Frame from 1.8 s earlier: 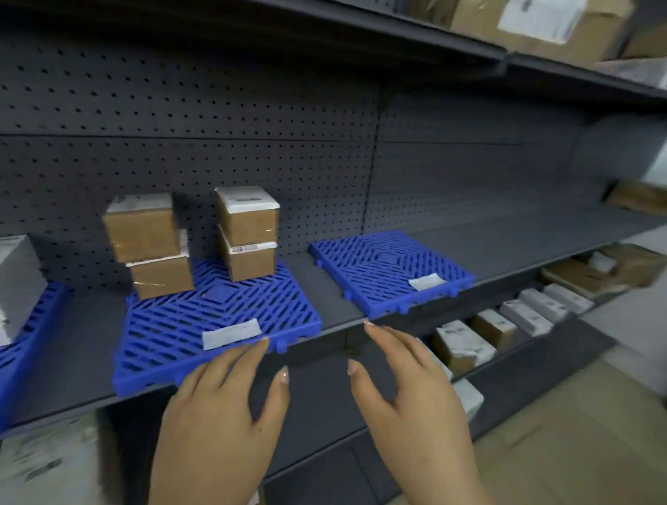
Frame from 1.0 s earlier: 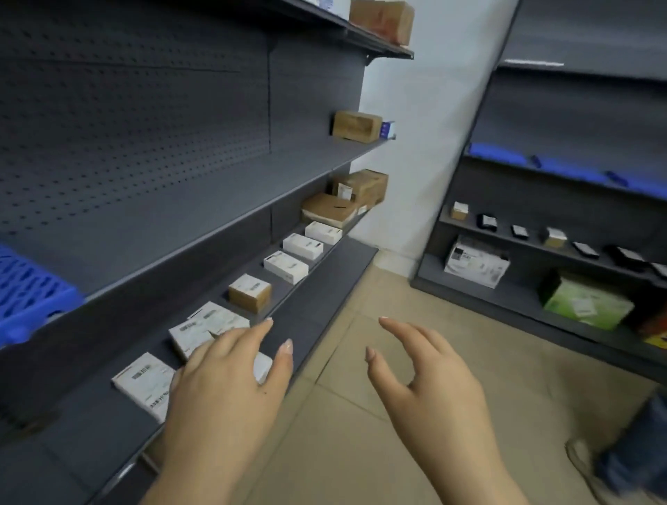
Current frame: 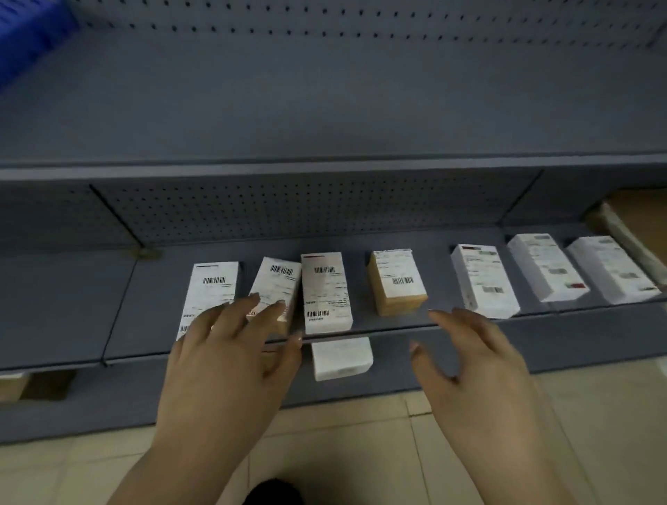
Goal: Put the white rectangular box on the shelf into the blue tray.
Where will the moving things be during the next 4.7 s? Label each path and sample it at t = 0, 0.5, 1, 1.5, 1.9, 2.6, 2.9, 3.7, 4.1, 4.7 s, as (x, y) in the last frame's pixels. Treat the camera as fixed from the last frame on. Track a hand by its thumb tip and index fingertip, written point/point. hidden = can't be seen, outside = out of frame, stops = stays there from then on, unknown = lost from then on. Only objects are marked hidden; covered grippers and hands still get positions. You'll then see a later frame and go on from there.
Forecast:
brown cardboard box with barcode label: (274, 291) (274, 291) (280, 284) (281, 285) (229, 360) hidden hidden hidden hidden hidden
brown cardboard box with white label: (397, 281) (397, 281) (392, 275) (389, 285) (377, 357) hidden hidden hidden hidden hidden
left hand: (294, 343)/(282, 314) (308, 305)/(291, 280) (300, 301)/(292, 273) (313, 298)/(297, 263) (276, 416)/(254, 339) unknown
right hand: (411, 350)/(420, 314) (369, 293)/(380, 270) (372, 289)/(377, 262) (362, 304)/(369, 274) (332, 423)/(337, 357) unknown

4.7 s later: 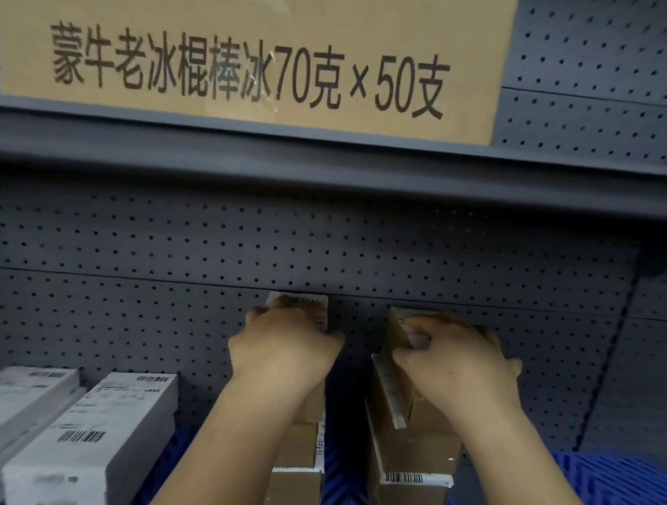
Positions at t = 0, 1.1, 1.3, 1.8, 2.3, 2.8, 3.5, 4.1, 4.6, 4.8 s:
left hand: (335, 323)/(315, 313) outside/(462, 434) outside unknown
right hand: (397, 339)/(404, 307) outside/(607, 467) outside unknown

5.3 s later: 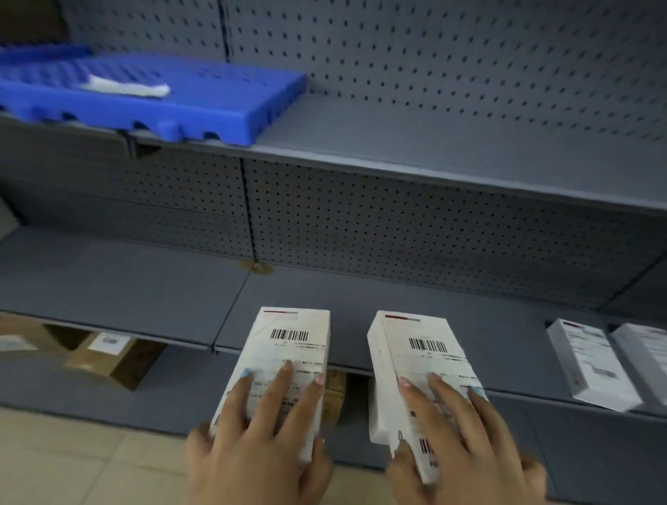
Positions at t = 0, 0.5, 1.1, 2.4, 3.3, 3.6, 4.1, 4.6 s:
white rectangular box with two barcodes: (278, 373) hidden outside (118, 2) hidden hidden hidden hidden
white rectangular box with two barcodes: (425, 380) hidden outside (228, 20) (247, 44) stops

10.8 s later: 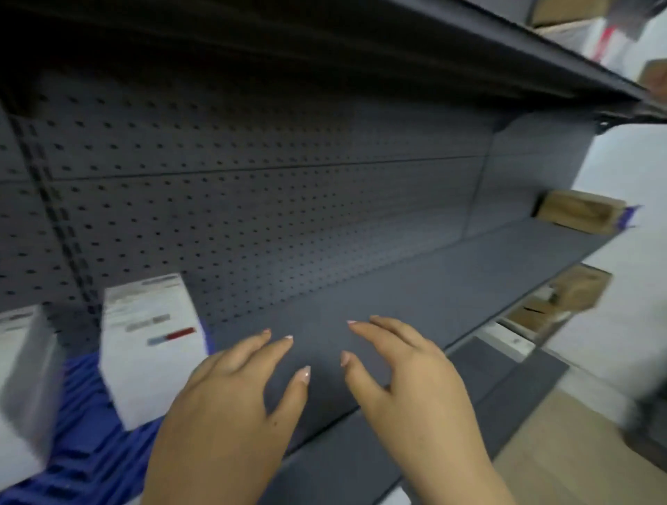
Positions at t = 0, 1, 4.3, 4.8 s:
left hand: (315, 366)/(301, 315) outside/(656, 332) unknown
right hand: (344, 358)/(345, 316) outside unknown

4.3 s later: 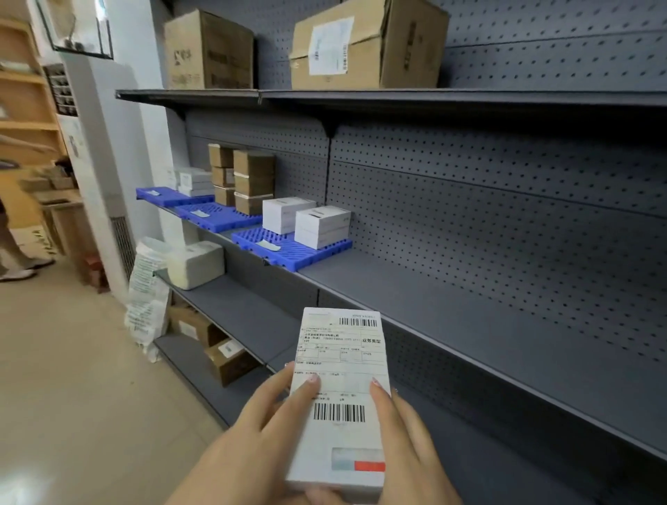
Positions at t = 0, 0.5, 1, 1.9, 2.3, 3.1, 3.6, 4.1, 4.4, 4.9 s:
white rectangular box with red and blue mark: hidden hidden (267, 191) (274, 176) (256, 161) (203, 161) hidden hidden hidden hidden

